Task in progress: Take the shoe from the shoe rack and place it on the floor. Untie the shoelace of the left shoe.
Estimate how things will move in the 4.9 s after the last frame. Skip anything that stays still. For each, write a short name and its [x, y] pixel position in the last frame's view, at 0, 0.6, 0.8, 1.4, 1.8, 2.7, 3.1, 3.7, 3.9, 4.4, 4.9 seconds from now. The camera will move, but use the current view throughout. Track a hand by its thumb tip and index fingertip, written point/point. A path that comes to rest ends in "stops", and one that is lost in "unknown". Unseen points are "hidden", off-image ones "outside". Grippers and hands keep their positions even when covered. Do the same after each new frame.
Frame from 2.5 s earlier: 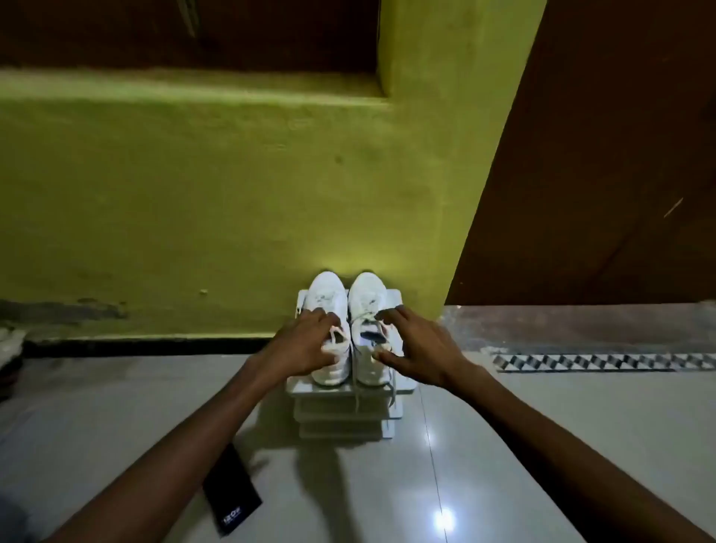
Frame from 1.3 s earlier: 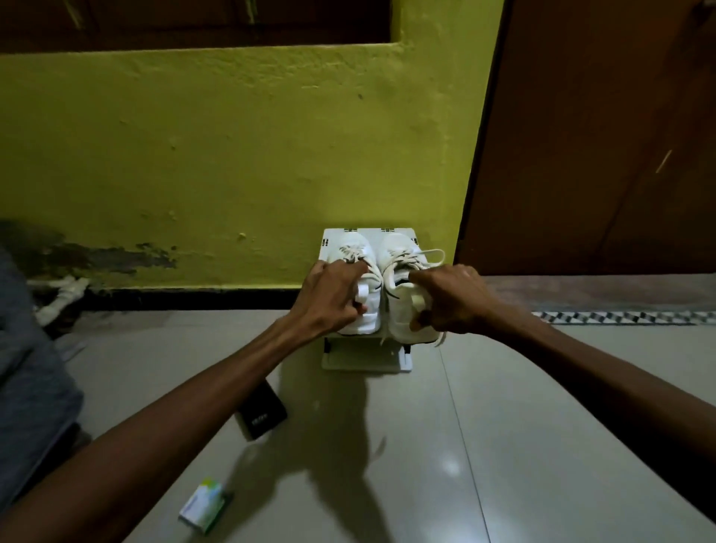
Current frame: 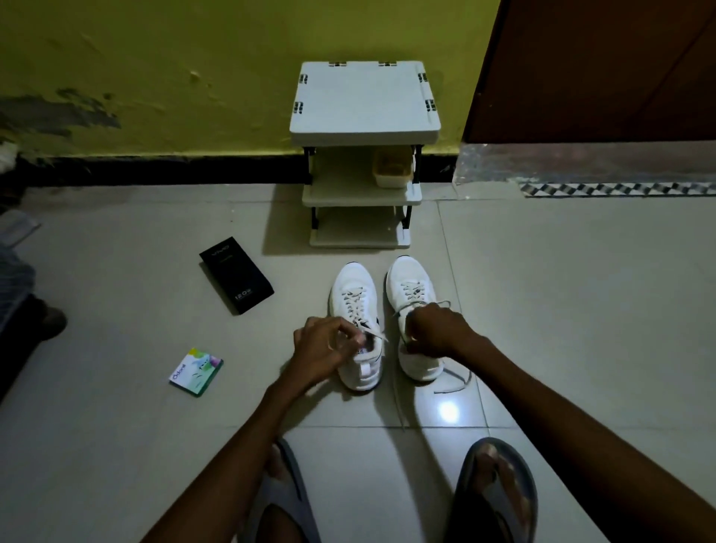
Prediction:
left hand: [365, 339]/[358, 338] [352, 326]/[348, 327] [351, 327]/[348, 322] [347, 306]/[350, 312] [317, 259]/[305, 261] [349, 325]/[339, 318] [349, 277]/[345, 295] [352, 327]/[343, 313] [355, 323]/[341, 306] [350, 329]/[337, 313] [351, 334]/[320, 293]
right hand: [405, 348]/[413, 333] [374, 336]/[378, 336] [377, 330]/[392, 322] [378, 336]/[389, 328] [375, 335]/[381, 329] [379, 288]/[375, 288] [365, 294]/[377, 316] [394, 304]/[397, 291] [352, 338]/[369, 322] [366, 323]/[382, 307] [346, 333]/[356, 322]

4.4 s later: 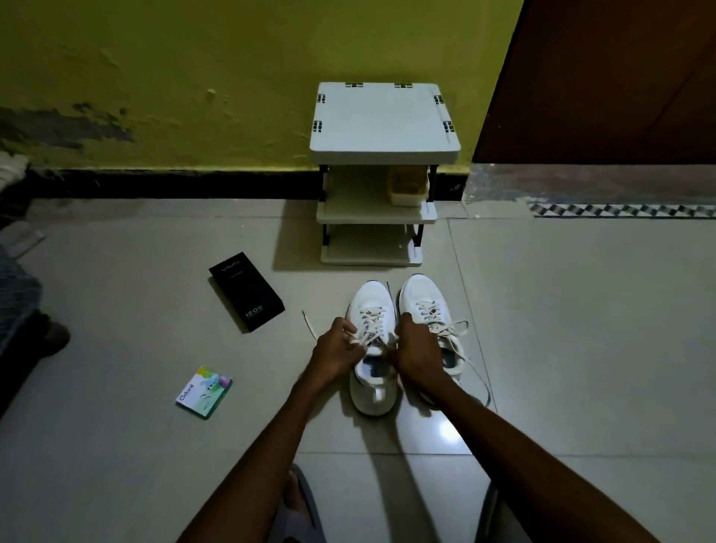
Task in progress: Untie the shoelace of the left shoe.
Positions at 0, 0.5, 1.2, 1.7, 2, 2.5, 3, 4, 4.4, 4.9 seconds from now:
left hand: [366, 350]/[353, 333] [368, 355]/[336, 311] [361, 356]/[336, 315] [357, 361]/[339, 325] [348, 357]/[339, 327] [372, 363]/[347, 334] [359, 364]/[347, 337] [370, 364]/[349, 344] [366, 368]/[352, 343] [370, 352]/[374, 335]
right hand: [383, 344]/[399, 327] [364, 354]/[373, 342] [371, 330]/[391, 320] [364, 363]/[380, 350] [371, 341]/[381, 339] [404, 335]/[405, 331] [367, 360]/[383, 341] [371, 374]/[379, 363] [398, 278]/[394, 283] [403, 345]/[411, 348]

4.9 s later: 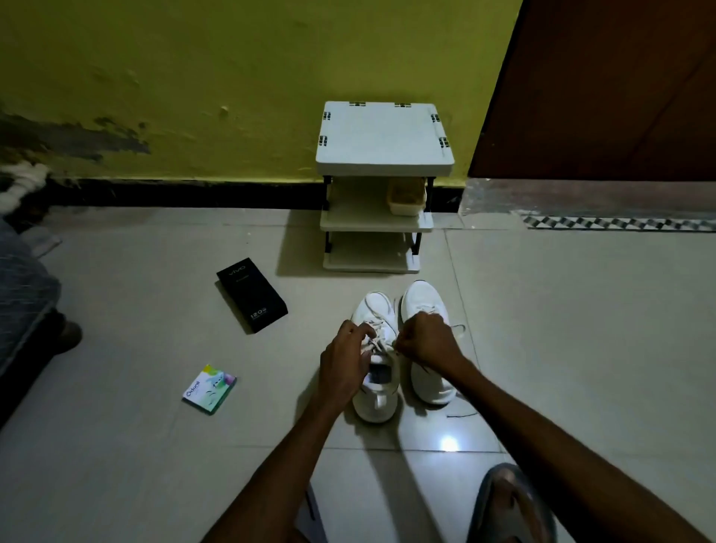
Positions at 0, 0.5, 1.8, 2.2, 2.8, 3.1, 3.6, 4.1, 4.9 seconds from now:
white sneaker: [376, 357] [374, 354] [357, 352] stops
left hand: [368, 350]/[372, 334] [367, 366]/[376, 354] [362, 303]/[361, 328] [332, 266]/[344, 275] [350, 352]/[322, 334] [338, 343]/[312, 315] [349, 346]/[330, 319] [343, 350]/[326, 319] [349, 348]/[331, 321]
right hand: [399, 343]/[407, 346] [388, 356]/[389, 362] [378, 372]/[384, 371] [384, 364]/[386, 373] [360, 353]/[374, 353] [359, 359]/[370, 360] [360, 340]/[361, 338] [382, 310]/[393, 317] [352, 333]/[359, 325]

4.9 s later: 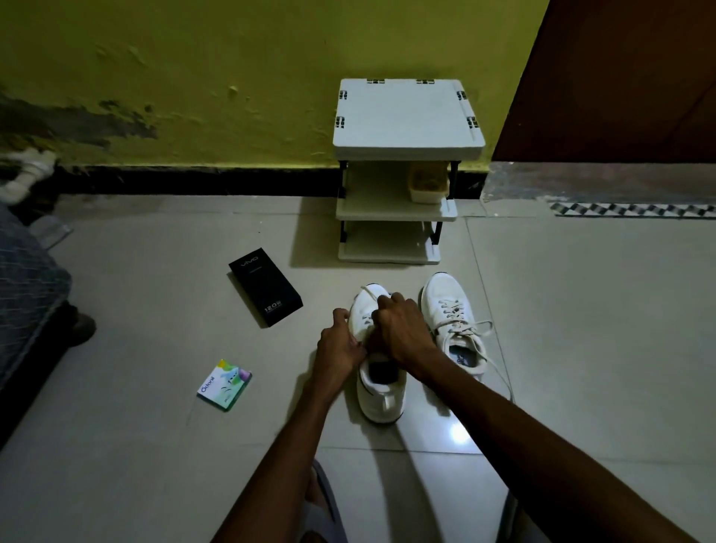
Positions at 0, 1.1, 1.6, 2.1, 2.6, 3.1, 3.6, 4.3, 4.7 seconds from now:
left hand: [369, 346]/[350, 316] [373, 351]/[355, 323] [370, 353]/[359, 339] [369, 348]/[369, 344] [381, 340]/[382, 331] [366, 322]/[369, 319] [385, 296]/[390, 306] [396, 316]/[395, 320] [363, 321]/[370, 312]
right hand: [372, 330]/[380, 321] [398, 314]/[394, 323] [407, 325]/[404, 314] [416, 324]/[420, 323] [405, 337]/[404, 329] [407, 349]/[407, 358] [400, 349]/[403, 356] stops

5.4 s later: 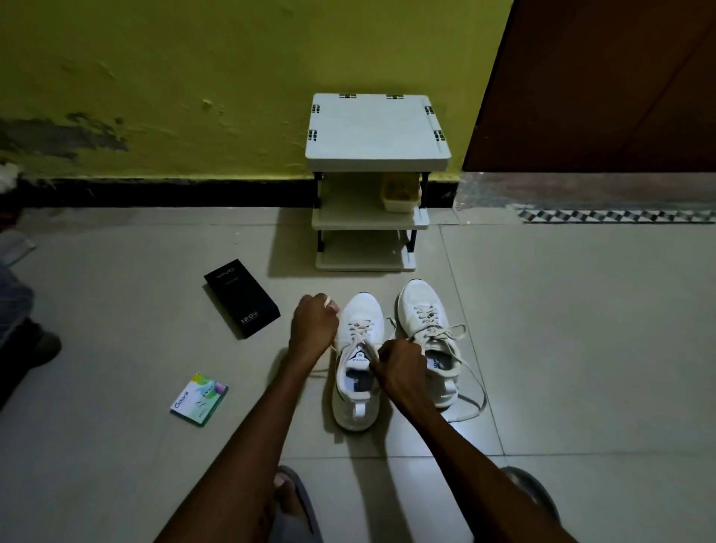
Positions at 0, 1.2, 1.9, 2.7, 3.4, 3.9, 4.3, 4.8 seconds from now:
left hand: [330, 308]/[334, 312] [346, 349]/[341, 353] [345, 357]/[340, 365] [348, 362]/[336, 369] [349, 362]/[341, 369] [352, 356]/[349, 352] [357, 352]/[349, 348] [357, 355]/[360, 334]
right hand: [373, 363]/[383, 374] [374, 354]/[384, 358] [393, 320]/[399, 327] [411, 274]/[407, 279] [378, 309]/[378, 314] [373, 319]/[371, 328] [374, 346]/[379, 346] [384, 317]/[388, 303]

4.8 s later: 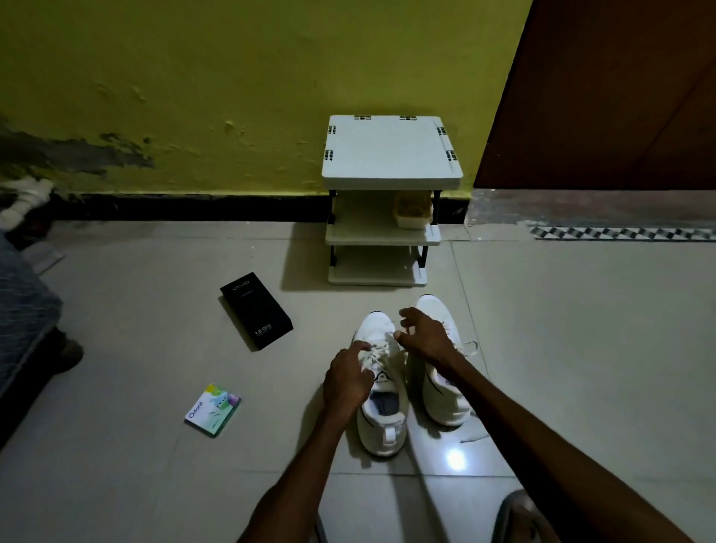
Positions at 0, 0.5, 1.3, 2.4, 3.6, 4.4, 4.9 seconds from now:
left hand: [368, 369]/[371, 349] [368, 360]/[369, 348] [380, 350]/[371, 362] [377, 325]/[372, 328] [361, 368]/[343, 348] [364, 373]/[349, 346] [373, 372]/[353, 342]
right hand: [395, 332]/[399, 318] [403, 368]/[403, 377] [389, 369]/[398, 370] [390, 376]/[402, 376] [394, 372]/[402, 378] [407, 333]/[414, 339] [376, 364]/[380, 356]

